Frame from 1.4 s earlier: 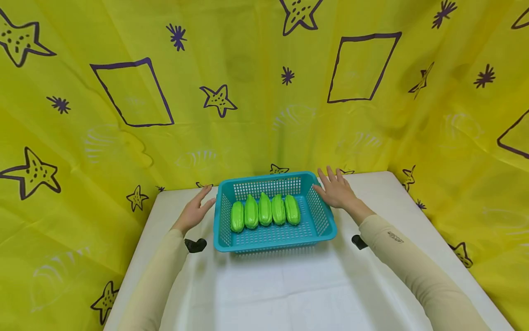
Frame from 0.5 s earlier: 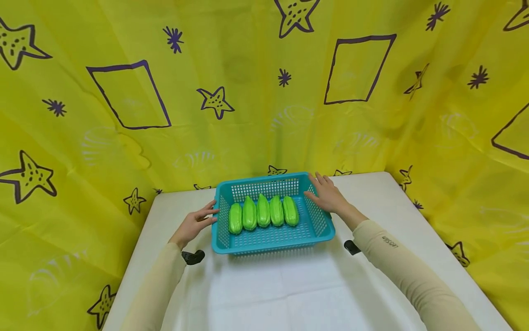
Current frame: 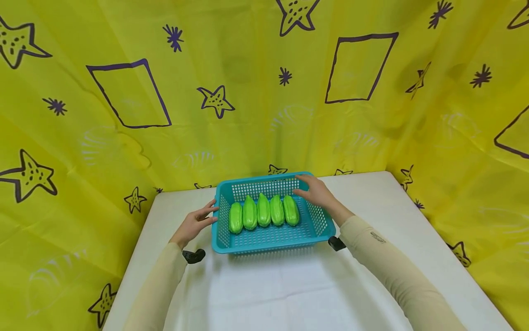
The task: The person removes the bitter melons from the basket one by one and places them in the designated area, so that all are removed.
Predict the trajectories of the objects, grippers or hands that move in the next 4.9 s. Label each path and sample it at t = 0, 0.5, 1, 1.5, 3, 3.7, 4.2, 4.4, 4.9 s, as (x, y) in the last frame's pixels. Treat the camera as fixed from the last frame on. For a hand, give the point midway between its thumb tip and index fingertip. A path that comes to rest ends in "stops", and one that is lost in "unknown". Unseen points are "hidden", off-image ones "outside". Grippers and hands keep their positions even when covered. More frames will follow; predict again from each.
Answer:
green toy bitter melon: (291, 211) (291, 211) (291, 211) (293, 210) (291, 209) (291, 204) (290, 199) (291, 195) (306, 181)
right hand: (298, 184) (291, 190) (290, 197) (292, 201) (291, 204) (290, 198) (290, 193) (291, 189) (307, 175)

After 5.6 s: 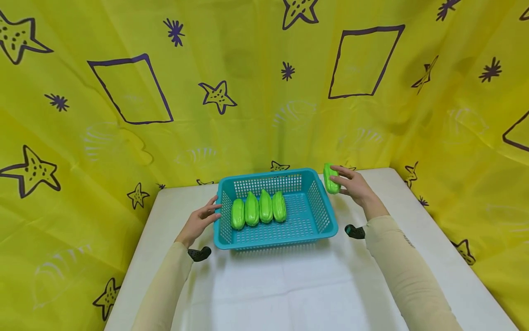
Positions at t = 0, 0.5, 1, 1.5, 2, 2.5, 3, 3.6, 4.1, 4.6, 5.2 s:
green toy bitter melon: (331, 178) (336, 185) (340, 192) (336, 198) stops
right hand: (335, 172) (340, 179) (342, 187) (339, 193) (339, 193) (343, 185) (338, 168) (313, 172) (296, 174) (284, 181) (281, 197)

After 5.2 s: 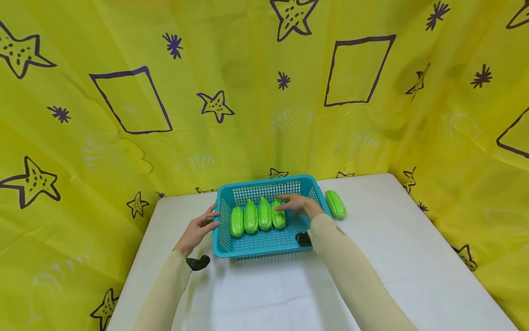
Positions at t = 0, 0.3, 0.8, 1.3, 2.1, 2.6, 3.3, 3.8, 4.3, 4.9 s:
green toy bitter melon: (279, 214) (279, 214) (278, 216) (279, 215) (283, 215) (284, 215) (284, 213) (285, 206) (290, 196) (299, 190)

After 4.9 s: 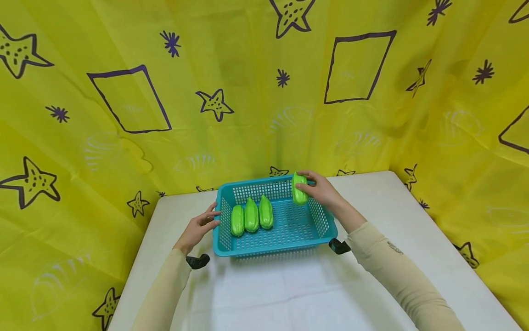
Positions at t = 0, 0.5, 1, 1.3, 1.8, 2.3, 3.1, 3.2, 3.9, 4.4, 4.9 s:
green toy bitter melon: (299, 188) (326, 183) (346, 187) (352, 191) (354, 199) (353, 202) stops
right hand: (301, 179) (329, 172) (347, 179) (351, 184) (352, 192) (351, 195) (350, 195) (349, 195) (350, 195) (350, 182) (341, 164)

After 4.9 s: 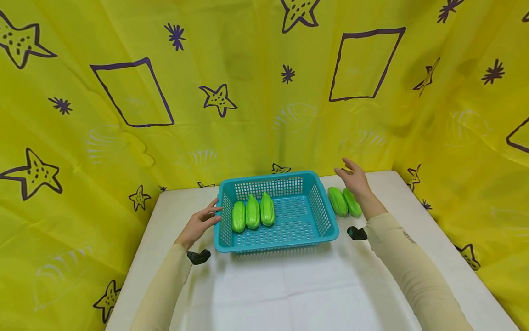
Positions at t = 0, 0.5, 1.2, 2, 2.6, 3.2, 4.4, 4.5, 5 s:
right hand: (344, 163) (327, 165) unknown

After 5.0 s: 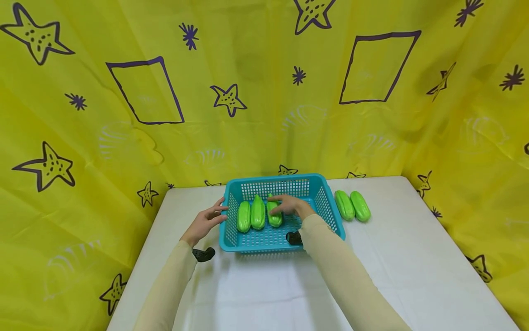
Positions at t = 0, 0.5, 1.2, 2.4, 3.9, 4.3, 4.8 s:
green toy bitter melon: (274, 211) (277, 211) (278, 205) (311, 187) (374, 195) (378, 199) (375, 204)
right hand: (272, 207) (274, 207) (277, 201) (314, 181) (375, 189) (377, 194) (374, 201)

